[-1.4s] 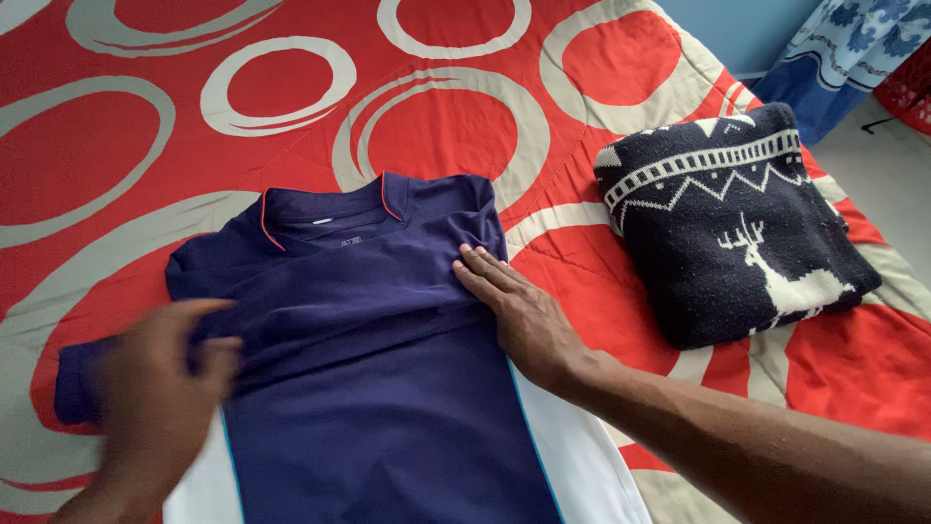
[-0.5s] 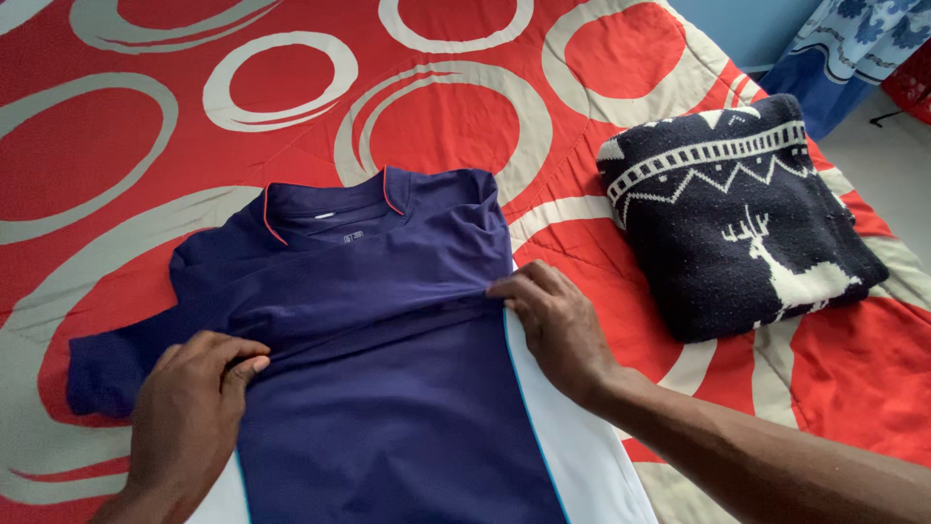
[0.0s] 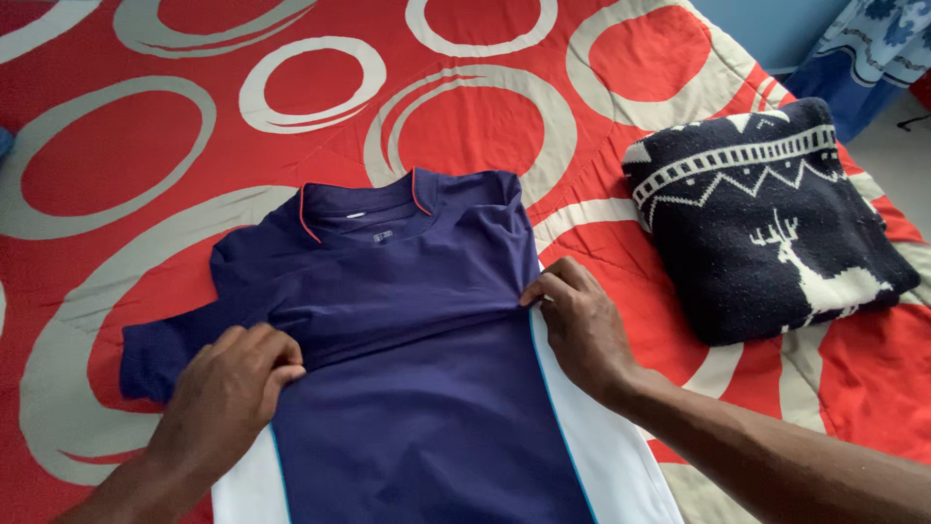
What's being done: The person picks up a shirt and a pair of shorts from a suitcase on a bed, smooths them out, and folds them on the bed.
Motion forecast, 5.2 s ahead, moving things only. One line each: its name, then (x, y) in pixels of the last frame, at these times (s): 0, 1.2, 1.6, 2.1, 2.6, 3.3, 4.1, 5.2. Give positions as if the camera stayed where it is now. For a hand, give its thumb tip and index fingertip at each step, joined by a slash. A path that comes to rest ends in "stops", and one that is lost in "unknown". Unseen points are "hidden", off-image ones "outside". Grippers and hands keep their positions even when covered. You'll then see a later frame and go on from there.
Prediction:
navy and white jersey: (407, 367) (403, 376) (411, 369) (407, 374) (394, 377) (391, 368) (404, 368) (451, 489)
left hand: (306, 370)/(294, 364) (184, 359)/(73, 397) (193, 352)/(155, 347) (276, 350)/(190, 300) (235, 373)/(237, 326) (261, 318)/(232, 316) (252, 279)/(240, 261) (293, 518)/(312, 453)
right hand: (543, 307)/(525, 300) (360, 337)/(381, 279) (283, 373)/(300, 308) (309, 313)/(320, 271) (321, 318)/(321, 279) (371, 290)/(384, 242) (495, 204)/(492, 196) (562, 436)/(527, 349)

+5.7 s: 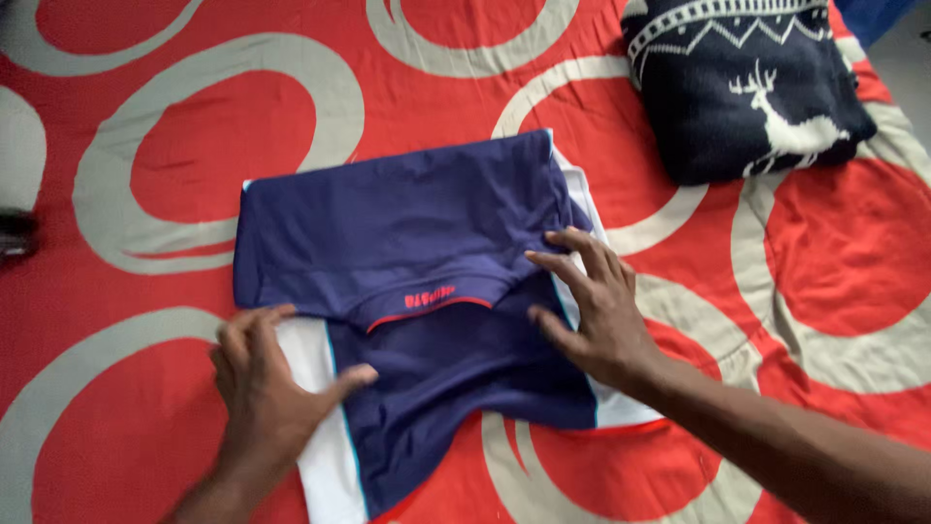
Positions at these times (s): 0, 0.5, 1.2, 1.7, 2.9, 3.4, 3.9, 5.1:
navy and white jersey: (429, 306) (434, 300) (436, 314) (442, 319) (439, 308) (411, 235) (410, 248) (414, 231)
left hand: (364, 371)/(284, 307) (400, 509)/(365, 442) (323, 512)/(340, 480) outside/(301, 514) (281, 192)/(280, 198) (246, 116)/(239, 95) (240, 160)/(228, 144) (253, 165)/(229, 193)
right hand: (544, 313)/(527, 263) (570, 468)/(583, 384) (677, 405)/(655, 405) (701, 430)/(647, 401) (515, 180)/(512, 159) (492, 76)/(489, 67) (517, 106)/(518, 88) (501, 120)/(536, 142)

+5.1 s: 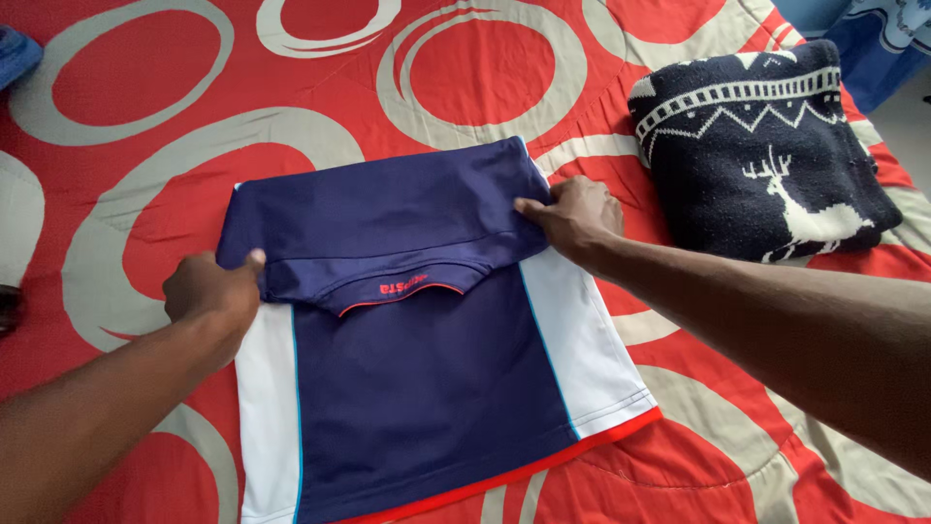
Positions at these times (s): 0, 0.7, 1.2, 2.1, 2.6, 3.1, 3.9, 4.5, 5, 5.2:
navy and white jersey: (422, 320) (418, 321) (423, 319) (430, 362) (438, 378) (435, 379) (438, 383) (437, 379) (519, 366) (515, 346)
left hand: (257, 252)/(230, 281) (269, 297)/(244, 295) (277, 212)/(267, 221) (261, 464)/(272, 428) (313, 506)/(292, 451) (325, 440)/(220, 425) (338, 411)/(255, 426) (327, 394)/(306, 399) (519, 353)/(484, 323) (567, 362)/(532, 307)
right hand: (515, 206)/(551, 227) (522, 194)/(564, 212) (509, 165)/(518, 175) (594, 385)/(596, 363) (626, 343)/(626, 341) (562, 364)/(583, 390) (569, 294)/(609, 292) (571, 301)/(606, 302) (583, 293)/(538, 299) (536, 339)/(527, 341)

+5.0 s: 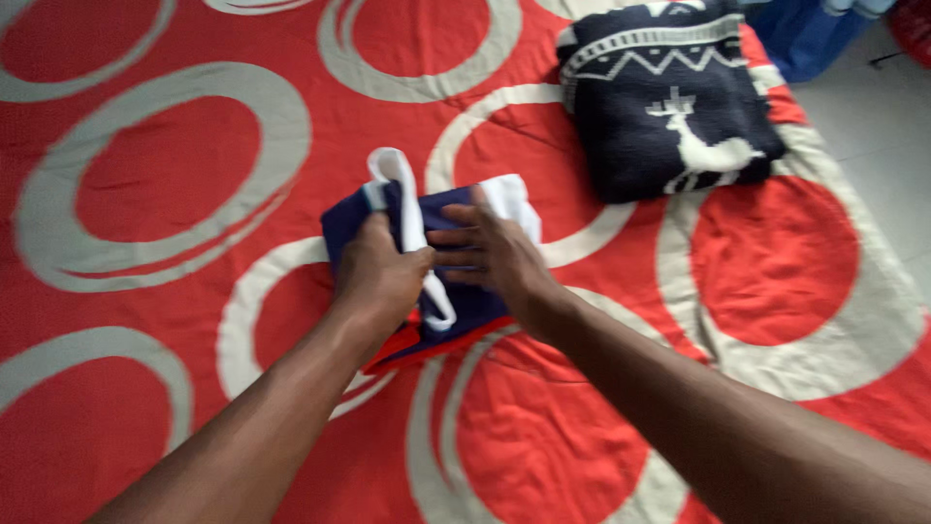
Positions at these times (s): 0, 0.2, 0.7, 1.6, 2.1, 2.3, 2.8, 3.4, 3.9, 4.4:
navy and white jersey: (429, 269) (445, 256) (472, 237) (499, 235) (506, 239) (493, 236) (525, 221) (528, 232) (520, 232) (559, 244)
left hand: (426, 256)/(399, 235) (474, 267)/(446, 224) (469, 294)/(403, 255) (436, 254)/(385, 220) (463, 265)/(414, 207) (435, 279)/(354, 269) (500, 282)/(442, 207) (449, 238)/(359, 218) (451, 263)/(368, 221) (491, 291)/(447, 273)
right hand: (477, 199)/(448, 214) (448, 251)/(445, 256) (487, 224)/(483, 219) (496, 252)/(557, 216) (483, 253)/(522, 240) (481, 248)/(514, 268) (541, 220)/(546, 235) (515, 200)/(531, 153) (464, 228)/(490, 176) (538, 230)/(528, 245)

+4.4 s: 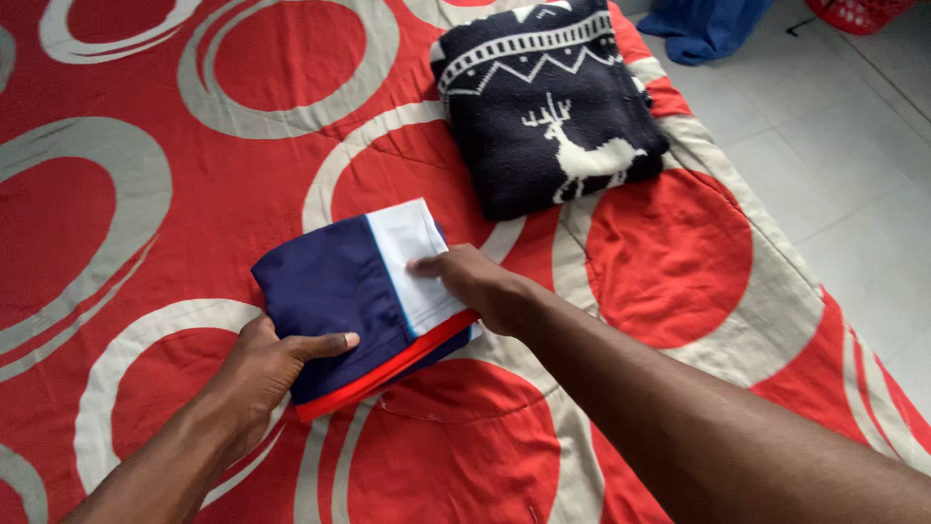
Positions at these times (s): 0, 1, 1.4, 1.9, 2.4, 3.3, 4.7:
navy and white jersey: (364, 301) (663, 259) (655, 263) (664, 274) (669, 279) (649, 390) (649, 390)
left hand: (354, 339)/(317, 321) (632, 244)/(624, 258) (660, 292)/(591, 247) (640, 327)/(600, 230) (529, 409)/(489, 318) unknown
right hand: (408, 264)/(409, 278) (714, 236)/(699, 242) (708, 242)/(710, 264) (617, 284)/(632, 222) (620, 287)/(633, 221) unknown

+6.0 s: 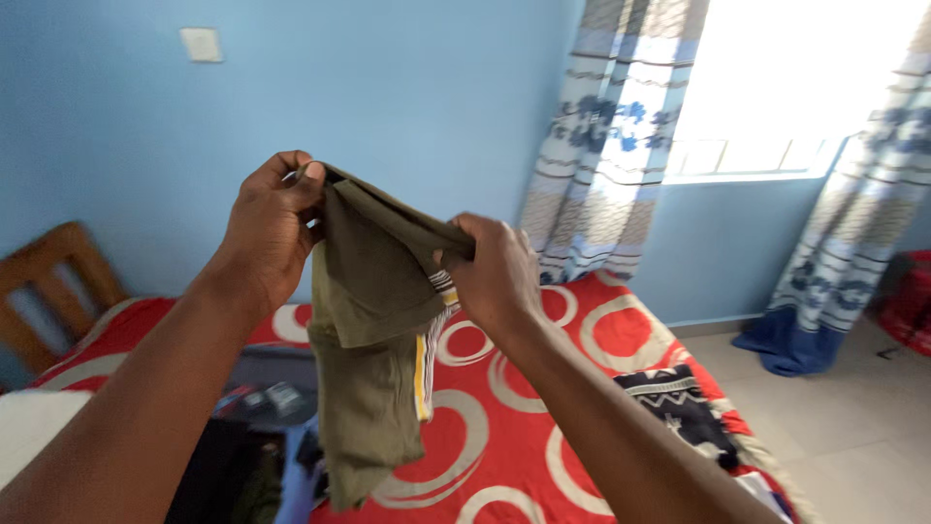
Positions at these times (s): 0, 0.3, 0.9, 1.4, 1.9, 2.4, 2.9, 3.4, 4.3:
olive green shirt with striped band: (378, 327) (455, 331) (540, 307) (546, 352) (575, 355) (514, 354) (528, 360) (479, 414) (530, 484)
left hand: (319, 161)/(318, 166) (401, 165)/(404, 164) (454, 167)/(465, 182) (490, 205)/(470, 212) (580, 231)/(559, 223) (495, 148)/(484, 171) (424, 182)/(413, 200) (357, 297)/(340, 306) (392, 385)/(390, 401)
right hand: (440, 266)/(449, 245) (537, 271)/(581, 223) (656, 207)/(644, 201) (689, 203)/(673, 206) (574, 200)/(571, 204) (620, 342)/(620, 331) (647, 319)/(643, 330) (668, 379)/(660, 363) (626, 370)/(628, 366)

